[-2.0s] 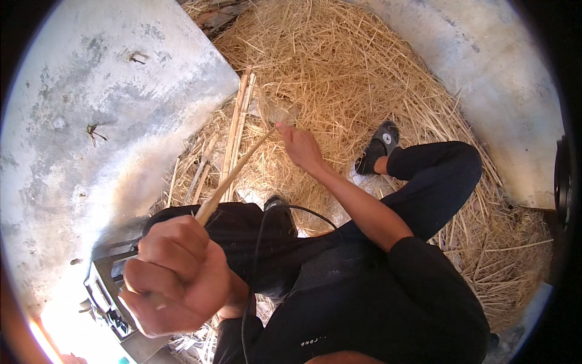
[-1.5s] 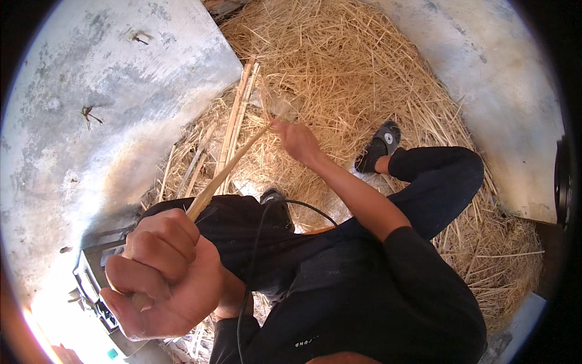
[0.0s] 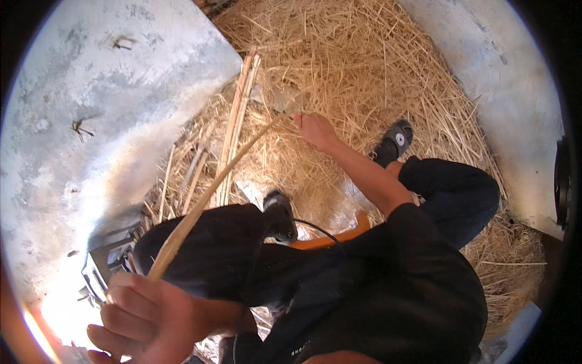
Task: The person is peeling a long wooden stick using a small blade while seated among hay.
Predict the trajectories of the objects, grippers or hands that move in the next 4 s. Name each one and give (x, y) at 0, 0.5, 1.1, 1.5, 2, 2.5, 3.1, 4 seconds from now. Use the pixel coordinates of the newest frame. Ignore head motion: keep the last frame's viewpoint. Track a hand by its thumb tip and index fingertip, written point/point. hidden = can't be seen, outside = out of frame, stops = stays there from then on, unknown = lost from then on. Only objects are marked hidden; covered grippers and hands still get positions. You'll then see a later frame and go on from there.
long wooden stick: (207, 196) (205, 187) (211, 184) (228, 229) (238, 328) (239, 303) (229, 309) (223, 305)
red-handled utility knife: (291, 116) (284, 110) (290, 96) (282, 156) (290, 157) (271, 205) (284, 151) (266, 202)
left hand: (103, 356)/(130, 336) (93, 343)/(121, 328) (99, 355)/(127, 345) outside/(187, 361) outside outside outside outside
right hand: (295, 114)/(302, 125) (287, 109)/(293, 118) (291, 99)/(295, 111) (287, 169)/(293, 166) (299, 170)/(302, 174) (279, 216)/(280, 208) (292, 163)/(293, 163) (278, 208)/(284, 203)

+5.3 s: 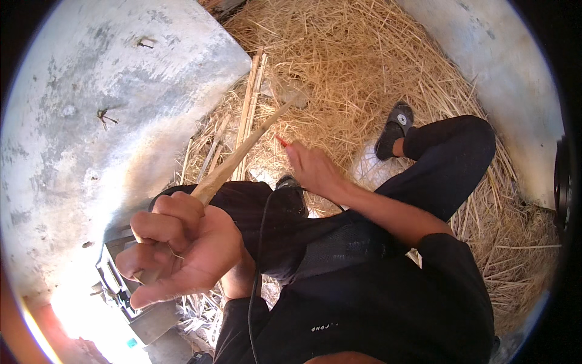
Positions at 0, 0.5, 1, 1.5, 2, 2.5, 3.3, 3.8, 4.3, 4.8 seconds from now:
long wooden stick: (229, 164) (226, 164) (227, 157) (224, 164) (238, 160) (234, 160) (225, 162) (245, 159) (234, 159) (233, 158)
red-handled utility knife: (282, 143) (270, 139) (272, 133) (269, 141) (277, 137) (285, 124) (278, 131) (288, 129) (284, 131) (276, 152)
left hand: (132, 306)/(154, 251) (115, 285)/(152, 250) (114, 268)/(156, 253) (117, 269)/(163, 250) (123, 294)/(186, 262) (121, 281)/(175, 259) (154, 283)/(182, 268) (169, 303)/(221, 271) (142, 286)/(194, 261) (133, 274)/(189, 259)
right hand: (289, 152)/(295, 154) (278, 152)/(286, 155) (281, 143)/(287, 145) (281, 150)/(280, 136) (290, 149)/(289, 140) (295, 136)/(302, 137) (290, 141)/(296, 148) (297, 144)/(305, 150) (296, 142)/(304, 148) (287, 158)/(287, 159)

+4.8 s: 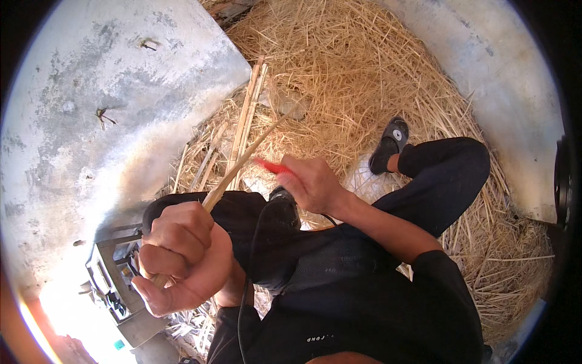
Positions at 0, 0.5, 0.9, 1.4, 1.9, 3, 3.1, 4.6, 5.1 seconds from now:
long wooden stick: (231, 175) (227, 175) (227, 168) (221, 169) (242, 178) (234, 170) (237, 170) (230, 173) (215, 177)
red-handled utility knife: (271, 167) (288, 144) (271, 159) (294, 127) (271, 161) (268, 162) (282, 156) (268, 164) (291, 166)
left hand: (131, 285)/(185, 271) (121, 275)/(171, 270) (124, 263)/(174, 253) (113, 261)/(158, 262) (145, 305)/(194, 271) (124, 294)/(165, 255) (126, 294)/(165, 255) (120, 284)/(145, 236) (118, 273)/(127, 234)
right hand: (282, 173)/(281, 173) (290, 156)/(296, 163) (283, 167)/(294, 175) (307, 144)/(314, 153) (291, 168)/(295, 176) (284, 169)/(287, 168) (289, 164)/(293, 165) (289, 167)/(293, 165) (296, 171)/(305, 170)

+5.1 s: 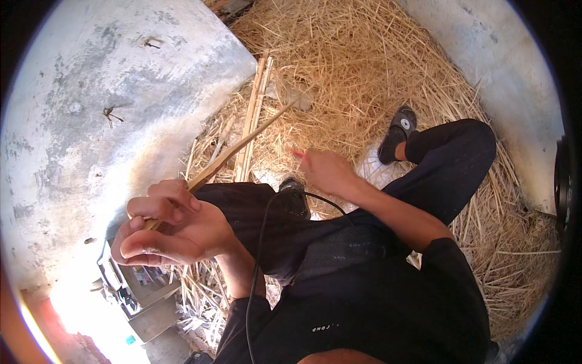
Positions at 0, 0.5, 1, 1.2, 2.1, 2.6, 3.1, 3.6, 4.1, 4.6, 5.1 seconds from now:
long wooden stick: (220, 161) (223, 156) (224, 162) (226, 166) (226, 152) (237, 154) (232, 165) (253, 164) (240, 163) (243, 162) (243, 152)
red-handled utility knife: (299, 155) (282, 142) (270, 147) (287, 129) (273, 150) (296, 127) (274, 139) (276, 138) (272, 136) (270, 130) (273, 153)
left hand: (123, 256)/(134, 219) (132, 273)/(153, 230) (125, 261)/(166, 240) (126, 274)/(168, 243) (124, 263)/(137, 219) (134, 268)/(180, 240) (144, 273)/(179, 253) (151, 279)/(192, 254) (138, 258)/(172, 249) (147, 263)/(181, 254) (156, 268)/(189, 249)
right hand: (304, 160)/(314, 159) (285, 150)/(293, 166) (283, 147)/(294, 161) (289, 136)/(299, 152) (285, 149)/(296, 163) (295, 135)/(306, 148) (285, 146)/(296, 160) (281, 148)/(289, 157) (279, 146)/(292, 159) (285, 140)/(284, 148) (281, 151)/(294, 165)

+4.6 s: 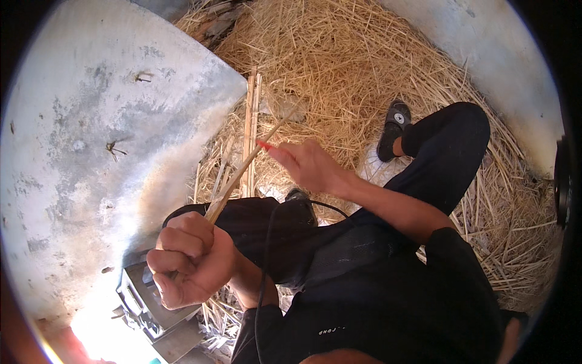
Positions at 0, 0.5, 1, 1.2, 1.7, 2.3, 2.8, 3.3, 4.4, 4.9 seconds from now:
long wooden stick: (234, 180) (231, 172) (200, 142) (169, 140) (151, 141) (170, 139) (173, 142) (184, 130) (190, 137) (201, 137)
red-handled utility knife: (265, 146) (269, 167) (287, 143) (278, 139) (261, 140) (275, 115) (259, 160) (281, 133) (273, 141) (277, 134)
left hand: (156, 277)/(187, 268) (163, 280)/(193, 263) (128, 254)/(175, 236) (103, 227)/(147, 211) (99, 215)/(138, 207) (96, 219)/(132, 214) (102, 226)/(138, 227) (102, 228)/(151, 226) (101, 232)/(139, 228) (110, 232)/(145, 239)
right hand: (278, 153)/(280, 161) (276, 165)/(291, 176) (289, 151)/(299, 161) (280, 146)/(287, 156) (271, 141)/(282, 155) (278, 125)/(288, 135) (260, 156)/(270, 160) (284, 139)/(296, 146) (273, 135)/(283, 143) (282, 135)/(291, 140)

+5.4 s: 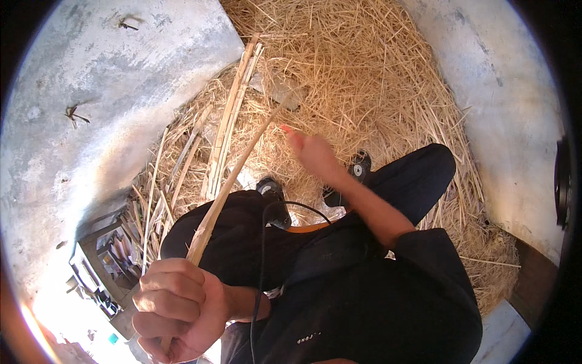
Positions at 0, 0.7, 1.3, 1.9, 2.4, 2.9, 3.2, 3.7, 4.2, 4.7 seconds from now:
long wooden stick: (224, 193) (235, 198) (251, 215) (247, 217) (230, 199) (219, 199) (222, 204) (234, 203) (223, 199) (225, 199)
red-handled utility knife: (286, 130) (287, 157) (296, 139) (287, 140) (267, 161) (266, 162) (263, 162) (280, 147) (290, 131) (300, 126)
left hand: (148, 330)/(173, 321) outside/(210, 334) outside/(232, 339) outside/(225, 331) (154, 348)/(187, 327) (141, 331)/(173, 322) (148, 338)/(179, 324) (150, 346)/(180, 325) (138, 340)/(171, 319) (155, 341)/(184, 329)
right hand: (288, 142)/(291, 147) (291, 169)/(293, 169) (297, 156)/(299, 160) (294, 148)/(295, 152) (274, 161)/(276, 161) (273, 168)/(280, 169) (269, 165)/(278, 170) (280, 155)/(290, 158) (283, 143)/(291, 148) (301, 132)/(308, 135)

